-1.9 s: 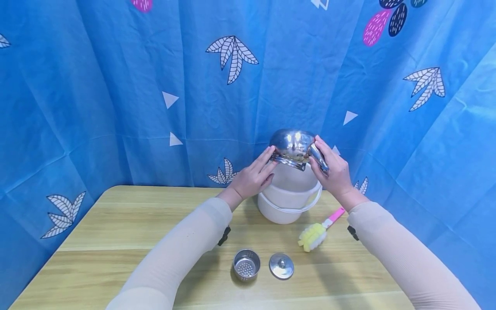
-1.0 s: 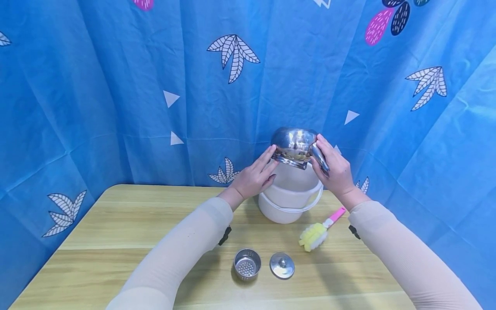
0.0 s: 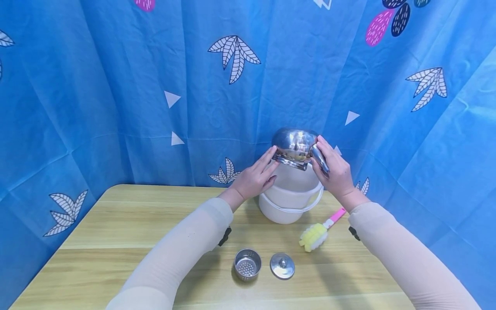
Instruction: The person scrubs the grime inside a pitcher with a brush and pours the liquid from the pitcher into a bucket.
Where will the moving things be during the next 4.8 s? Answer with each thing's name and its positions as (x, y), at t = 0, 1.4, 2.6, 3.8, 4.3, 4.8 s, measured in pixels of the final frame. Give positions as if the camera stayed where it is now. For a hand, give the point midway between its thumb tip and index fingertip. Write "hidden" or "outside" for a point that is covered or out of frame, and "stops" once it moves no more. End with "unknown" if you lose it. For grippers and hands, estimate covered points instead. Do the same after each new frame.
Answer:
stainless steel pitcher: (295, 146) (291, 152) (286, 159) (283, 161) (280, 162) (272, 164)
left hand: (275, 168) (274, 172) (270, 167) (269, 161) (266, 159) (257, 160)
right hand: (313, 151) (310, 155) (304, 155) (300, 155) (297, 155) (290, 156)

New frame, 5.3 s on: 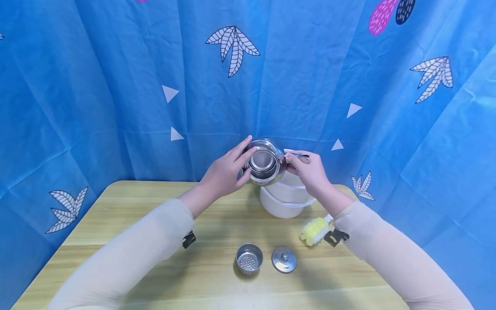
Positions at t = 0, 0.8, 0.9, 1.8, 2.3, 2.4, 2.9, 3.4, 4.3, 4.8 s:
stainless steel pitcher: (265, 162) (246, 175) (245, 177) (229, 192) (222, 200) (221, 201) (216, 208) (211, 216) (206, 224) (204, 226)
left hand: (250, 158) (232, 171) (230, 173) (214, 188) (208, 195) (206, 196) (201, 203) (197, 211) (193, 216) (191, 219)
right hand: (283, 154) (265, 167) (263, 168) (247, 183) (240, 190) (239, 191) (234, 198) (228, 206) (223, 215) (222, 217)

